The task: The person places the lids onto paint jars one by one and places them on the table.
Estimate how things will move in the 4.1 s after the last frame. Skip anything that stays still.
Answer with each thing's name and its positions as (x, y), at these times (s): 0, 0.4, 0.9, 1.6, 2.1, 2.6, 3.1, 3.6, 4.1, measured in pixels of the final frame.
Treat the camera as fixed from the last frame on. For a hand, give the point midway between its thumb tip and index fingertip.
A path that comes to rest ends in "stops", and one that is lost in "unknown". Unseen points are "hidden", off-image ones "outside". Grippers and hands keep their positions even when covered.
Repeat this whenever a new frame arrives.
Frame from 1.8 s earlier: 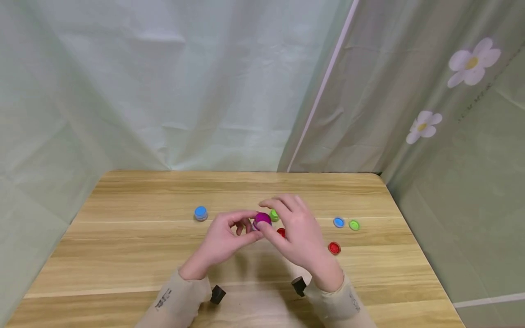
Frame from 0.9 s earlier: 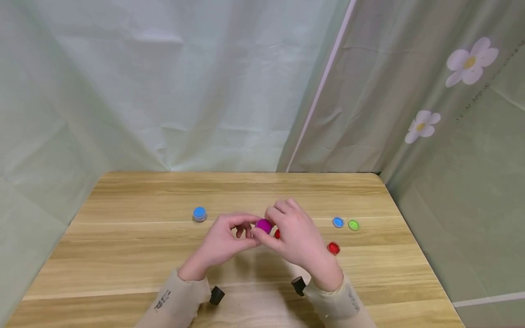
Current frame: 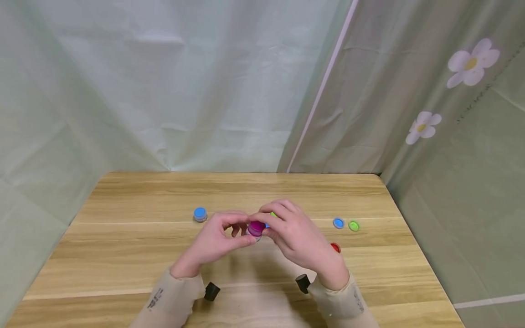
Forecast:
purple paint jar: (255, 231) (257, 232) (258, 228) (261, 227) (260, 224) (260, 223) (252, 215) (215, 201) (212, 211)
purple jar lid: (256, 227) (259, 228) (260, 224) (262, 224) (261, 220) (261, 220) (253, 212) (213, 199) (211, 209)
left hand: (248, 234) (250, 235) (252, 231) (253, 229) (252, 226) (251, 224) (244, 216) (210, 201) (205, 209)
right hand: (246, 227) (248, 230) (248, 229) (254, 227) (253, 224) (252, 227) (252, 231) (270, 216) (266, 215)

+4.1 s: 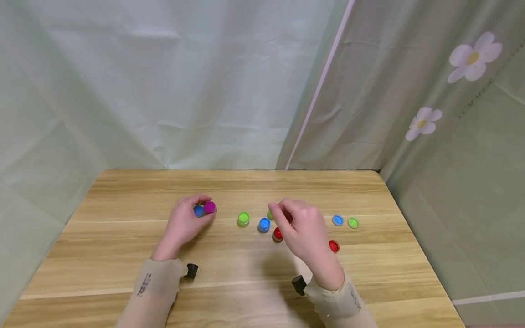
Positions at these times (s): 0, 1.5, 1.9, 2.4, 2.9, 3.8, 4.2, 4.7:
green paint jar: (244, 220) (244, 220) (244, 220) (244, 220) (243, 219) (239, 211) (238, 202) (239, 200)
left hand: (203, 207) (204, 206) (215, 204) (232, 218) (235, 220) (231, 213) (231, 201) (232, 201)
right hand: (264, 213) (266, 212) (277, 206) (317, 202) (326, 207) (326, 211) (308, 239) (304, 254)

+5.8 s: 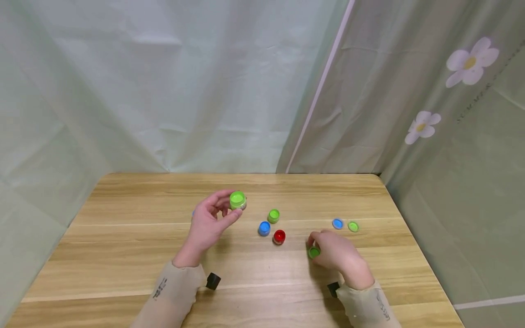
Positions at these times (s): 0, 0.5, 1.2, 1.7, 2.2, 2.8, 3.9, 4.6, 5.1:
green paint jar: (238, 201) (240, 203) (244, 207) (252, 213) (257, 217) (259, 218) (261, 222) (261, 223) (258, 220)
green jar lid: (313, 252) (315, 240) (298, 207) (278, 208) (266, 211) (260, 213) stops
left hand: (230, 202) (232, 205) (237, 209) (245, 215) (250, 219) stops
right hand: (303, 254) (303, 243) (284, 208) (269, 213) (252, 211) (248, 216) (250, 222) (248, 222) (255, 213)

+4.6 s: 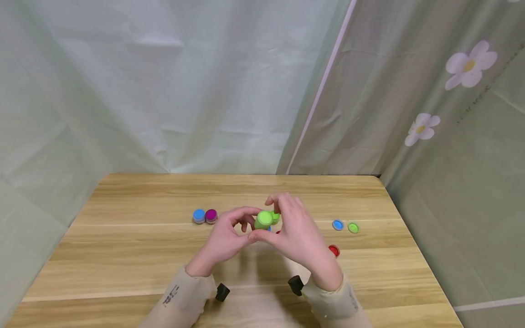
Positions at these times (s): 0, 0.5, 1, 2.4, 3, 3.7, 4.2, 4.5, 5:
right hand: (249, 222) (256, 213) (252, 222) (249, 220) (255, 207) (246, 220) (249, 222) (247, 212) (248, 217)

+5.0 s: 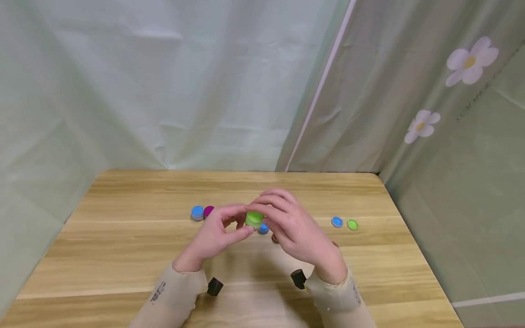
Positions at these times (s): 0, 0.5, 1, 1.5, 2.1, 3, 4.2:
green paint jar: (253, 220) (255, 223) (254, 221) (253, 232) (253, 233) (256, 221) (230, 207)
green jar lid: (255, 216) (256, 219) (254, 217) (254, 228) (254, 228) (257, 217) (229, 203)
left hand: (247, 223) (249, 225) (247, 224) (248, 234) (248, 233) (250, 224) (225, 207)
right hand: (247, 214) (242, 223) (245, 213) (240, 225) (242, 231) (244, 218) (272, 205)

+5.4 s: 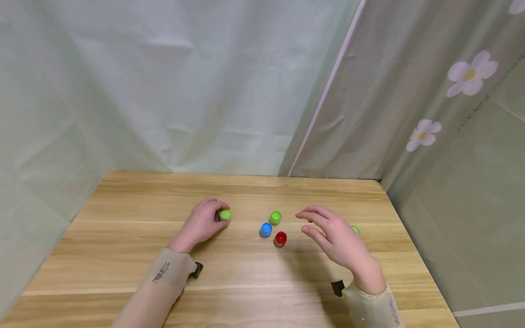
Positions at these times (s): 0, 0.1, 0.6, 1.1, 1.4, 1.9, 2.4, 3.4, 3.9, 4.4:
blue paint jar: (266, 231) (266, 231) (266, 231) (266, 231) (266, 231) (268, 230) (267, 230) (256, 209) stops
left hand: (220, 217) (219, 217) (223, 214) (252, 228) (257, 230) (260, 229) (259, 230) (251, 209) stops
right hand: (290, 224) (291, 223) (295, 221) (311, 219) (322, 223) (330, 225) (328, 227) stops

